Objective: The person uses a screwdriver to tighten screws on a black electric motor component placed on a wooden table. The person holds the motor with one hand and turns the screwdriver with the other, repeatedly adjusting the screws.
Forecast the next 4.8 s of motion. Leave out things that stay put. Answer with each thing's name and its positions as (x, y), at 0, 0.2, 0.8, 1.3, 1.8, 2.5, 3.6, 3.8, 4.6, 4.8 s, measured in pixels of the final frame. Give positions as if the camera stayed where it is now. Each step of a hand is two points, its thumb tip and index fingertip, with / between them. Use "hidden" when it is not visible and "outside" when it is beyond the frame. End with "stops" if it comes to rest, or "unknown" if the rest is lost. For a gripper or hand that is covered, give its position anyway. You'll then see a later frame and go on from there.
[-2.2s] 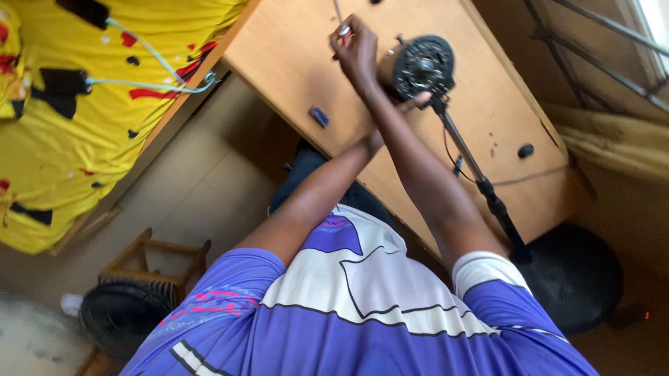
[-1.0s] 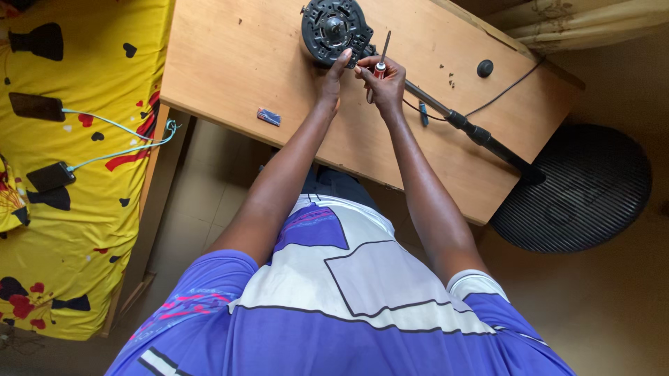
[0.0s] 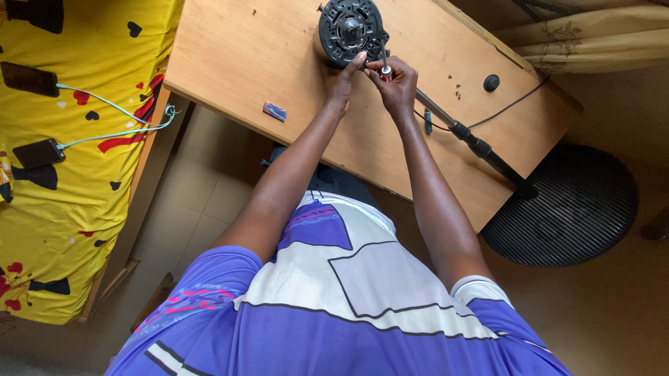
red-handled screwdriver: (386, 71) (382, 71) (380, 70) (391, 65) (410, 89) (400, 83) (391, 81) (391, 80) (382, 64) (385, 64)
right hand: (365, 71)/(370, 67) (366, 73)/(368, 67) (363, 73)/(368, 67) (377, 71)/(378, 55) (410, 91)/(410, 75) (401, 86)/(404, 76) (394, 88)/(397, 74) (393, 86)/(394, 70) (381, 69)/(381, 58) (385, 68)/(386, 60)

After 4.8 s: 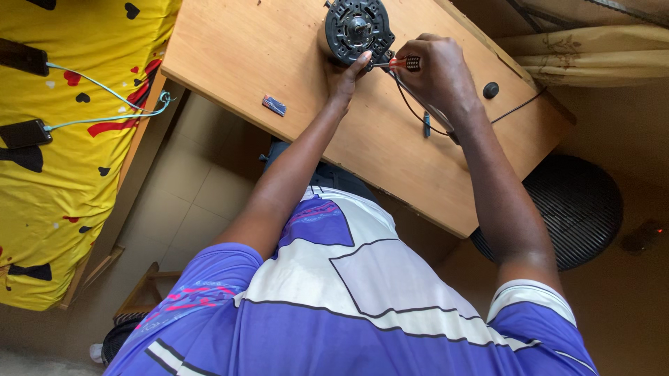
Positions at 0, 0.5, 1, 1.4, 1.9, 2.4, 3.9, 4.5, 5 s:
right hand: (397, 69)/(398, 60) (400, 70)/(402, 58) (402, 70)/(405, 57) (402, 66)/(411, 58) (399, 59)/(415, 47) (400, 64)/(419, 41) (412, 64)/(425, 44) (400, 51)/(422, 39) (404, 52)/(423, 25)

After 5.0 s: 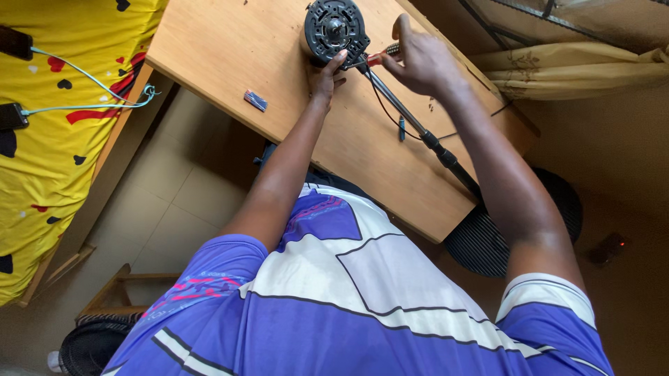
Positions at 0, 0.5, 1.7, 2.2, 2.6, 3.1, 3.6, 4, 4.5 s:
right hand: (379, 55)/(397, 33) (376, 57)/(400, 41) (379, 55)/(401, 48) (371, 56)/(389, 33) (367, 58)/(383, 43) (368, 56)/(391, 43) (372, 62)/(387, 46) (361, 65)/(391, 59) (366, 56)/(396, 50)

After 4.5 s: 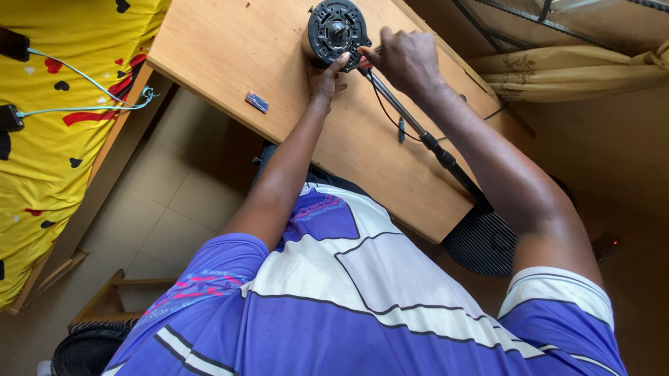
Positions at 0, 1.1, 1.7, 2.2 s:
right hand: (363, 57)/(392, 51) (366, 64)/(385, 49) (365, 59)/(381, 39) (363, 57)/(383, 38)

